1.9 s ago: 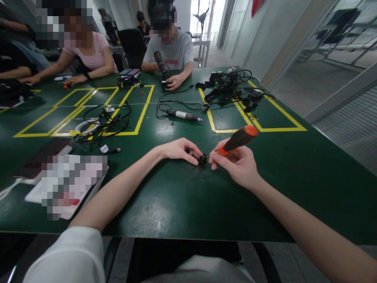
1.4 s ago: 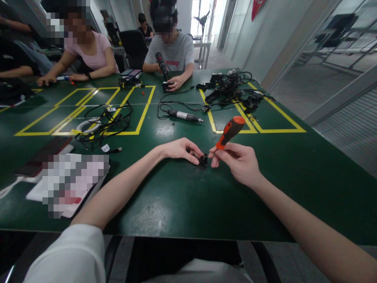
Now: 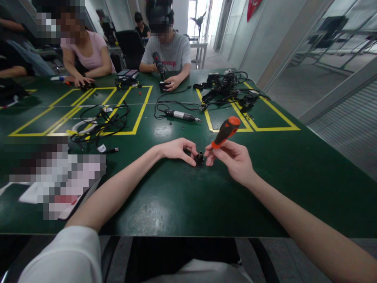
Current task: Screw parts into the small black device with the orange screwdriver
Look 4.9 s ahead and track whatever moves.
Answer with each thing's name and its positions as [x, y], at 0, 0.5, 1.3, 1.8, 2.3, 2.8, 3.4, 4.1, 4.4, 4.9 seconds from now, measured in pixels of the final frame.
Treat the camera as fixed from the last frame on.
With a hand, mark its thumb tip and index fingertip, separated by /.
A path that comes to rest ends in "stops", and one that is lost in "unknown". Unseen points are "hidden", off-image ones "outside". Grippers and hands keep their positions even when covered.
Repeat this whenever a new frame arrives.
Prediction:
orange and black screwdriver: [223, 134] [223, 138] [222, 134] [223, 132] [222, 133] [223, 135] [225, 135] [223, 134] [229, 140] [227, 134]
left hand: [196, 168]/[194, 159] [196, 168]/[192, 160] [199, 157]/[194, 158] [198, 157]/[195, 158] [198, 157]/[194, 158] [201, 153]/[194, 158] [202, 153]/[194, 158] [199, 154]/[194, 158] [199, 162]/[196, 158] [199, 160]/[198, 159]

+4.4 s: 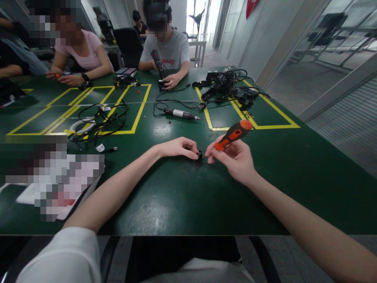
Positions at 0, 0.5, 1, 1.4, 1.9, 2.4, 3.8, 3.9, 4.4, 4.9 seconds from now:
orange and black screwdriver: [229, 138] [227, 132] [223, 134] [225, 137] [229, 133] [223, 133] [228, 132] [228, 131] [226, 130] [224, 130]
left hand: [198, 160]/[196, 157] [199, 158]/[198, 158] [198, 160]/[198, 157] [198, 162]/[201, 156] [196, 169]/[201, 159] stops

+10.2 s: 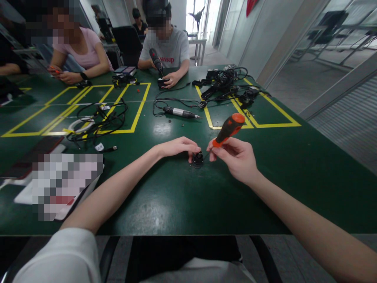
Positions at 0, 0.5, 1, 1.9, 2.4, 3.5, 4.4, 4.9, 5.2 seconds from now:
left hand: [204, 153]/[198, 158] [203, 153]/[197, 158] [204, 151]/[198, 158] [195, 167]/[198, 159] [195, 168]/[200, 157] [196, 166]/[197, 157] [195, 164]/[198, 157] [196, 146]/[199, 147] [198, 133]/[200, 134]

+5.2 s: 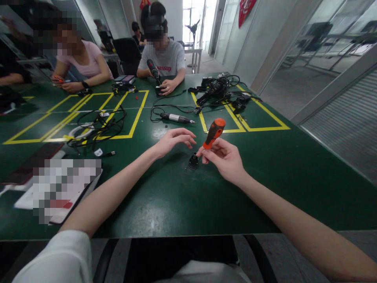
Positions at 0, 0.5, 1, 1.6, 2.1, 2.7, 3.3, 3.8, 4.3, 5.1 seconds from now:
orange and black screwdriver: [212, 136] [208, 138] [195, 139] [177, 134] [189, 134] [188, 133] [189, 129] [187, 130] [186, 129] [194, 130]
left hand: [193, 138]/[194, 139] [217, 134]/[236, 125] [206, 138]/[198, 139] [180, 130]/[184, 114] [219, 138]/[204, 141] [202, 118]/[198, 129] [196, 115]/[198, 127] [191, 105]/[197, 129] [195, 105]/[196, 128] [201, 144]/[203, 134]
right hand: [200, 151]/[204, 151] [201, 151]/[198, 151] [195, 170]/[190, 161] [189, 170]/[194, 163] [187, 170]/[195, 163] [192, 168]/[194, 163] [192, 167]/[191, 160] [192, 167]/[189, 159] [190, 168]/[193, 160] [191, 168]/[192, 160]

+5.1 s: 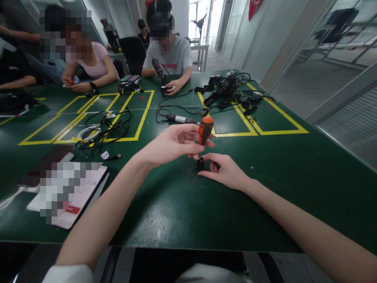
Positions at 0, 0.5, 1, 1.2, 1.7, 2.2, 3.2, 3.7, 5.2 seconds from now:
orange and black screwdriver: [204, 135] [199, 141] [193, 133] [193, 134] [191, 138] [200, 142] [201, 139] [196, 143] [194, 141]
left hand: [211, 151]/[213, 140] [201, 159]/[203, 157] [203, 156]/[200, 152] [199, 152]/[199, 154] [201, 157]/[198, 154] [206, 161]/[196, 157] [202, 159]/[198, 154] [205, 162]/[200, 158] [201, 160]/[193, 154]

